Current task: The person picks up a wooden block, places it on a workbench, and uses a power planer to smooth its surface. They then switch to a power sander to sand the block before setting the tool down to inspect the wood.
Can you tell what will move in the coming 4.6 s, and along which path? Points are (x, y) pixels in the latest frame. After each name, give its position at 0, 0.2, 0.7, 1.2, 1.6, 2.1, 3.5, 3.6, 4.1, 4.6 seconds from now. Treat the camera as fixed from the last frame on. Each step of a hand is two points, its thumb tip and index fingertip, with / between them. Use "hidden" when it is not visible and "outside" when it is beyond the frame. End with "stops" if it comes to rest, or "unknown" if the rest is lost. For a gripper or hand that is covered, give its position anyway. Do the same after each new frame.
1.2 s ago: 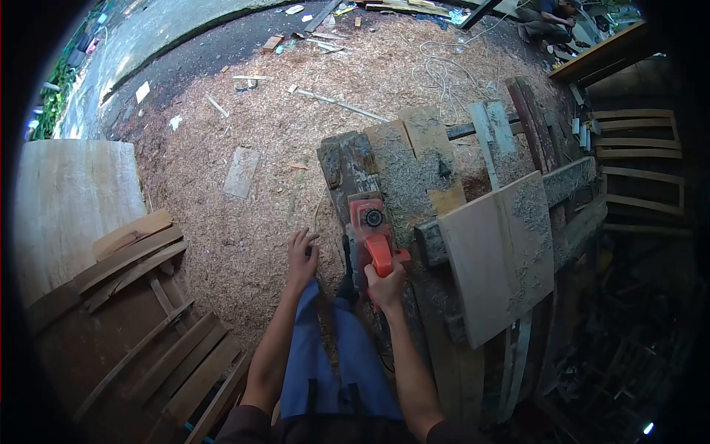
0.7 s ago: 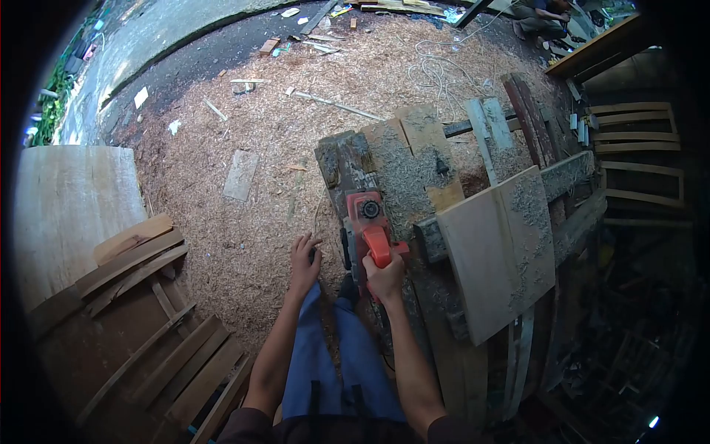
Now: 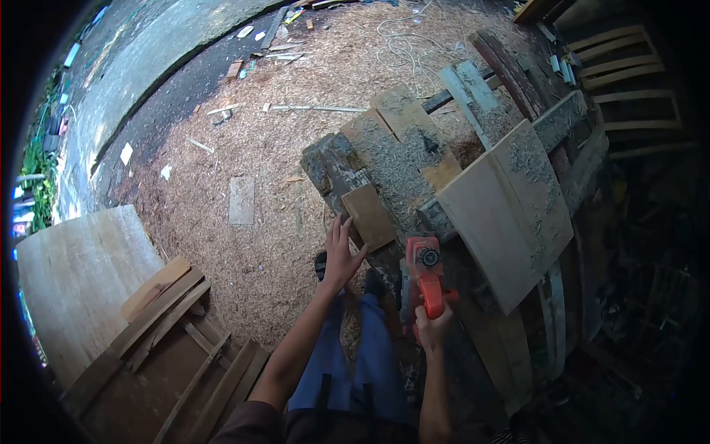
red electric hand planer: (426, 277) (426, 283) (432, 291) (448, 301) (465, 318) (493, 356) (491, 397) (484, 405) (425, 430) (397, 406)
small rectangular wooden block: (369, 218) (375, 214) (395, 238) (382, 252) (416, 280) (476, 320) (491, 364) (487, 372) (446, 407) (413, 385)
left hand: (365, 244)/(351, 218) (372, 239)/(361, 208) (384, 264)/(375, 229) (356, 265)/(369, 265) (401, 302)/(398, 280) (449, 340)/(462, 325) (470, 372)/(482, 366) (467, 378)/(478, 373) (431, 408)/(439, 405) (404, 382)/(410, 381)
right hand: (419, 307)/(422, 295) (418, 311)/(421, 301) (422, 318)/(425, 309) (438, 330)/(441, 319) (455, 343)/(458, 333) (480, 376)/(482, 371) (481, 403)/(487, 408) (474, 410)/(479, 415) (416, 428)/(421, 436) (390, 401)/(398, 409)

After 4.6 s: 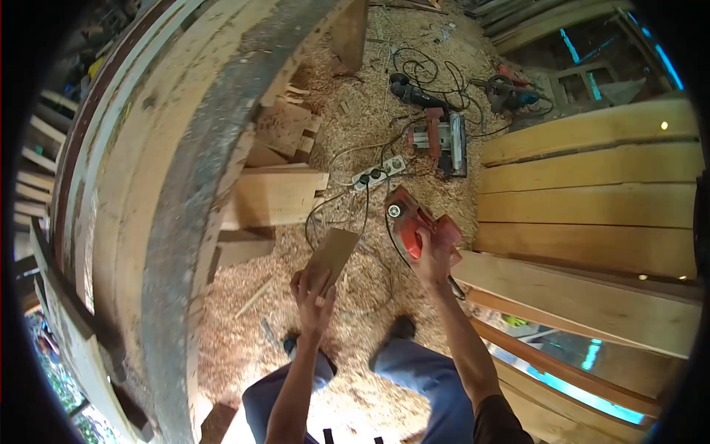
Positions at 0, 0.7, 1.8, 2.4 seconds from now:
red electric hand planer: (417, 226) (411, 241) hidden hidden
small rectangular wooden block: (330, 260) (359, 252) hidden hidden
left hand: (330, 287)/(325, 272) (360, 273)/(356, 260) unknown
right hand: (413, 248)/(419, 227) (390, 272)/(400, 253) unknown

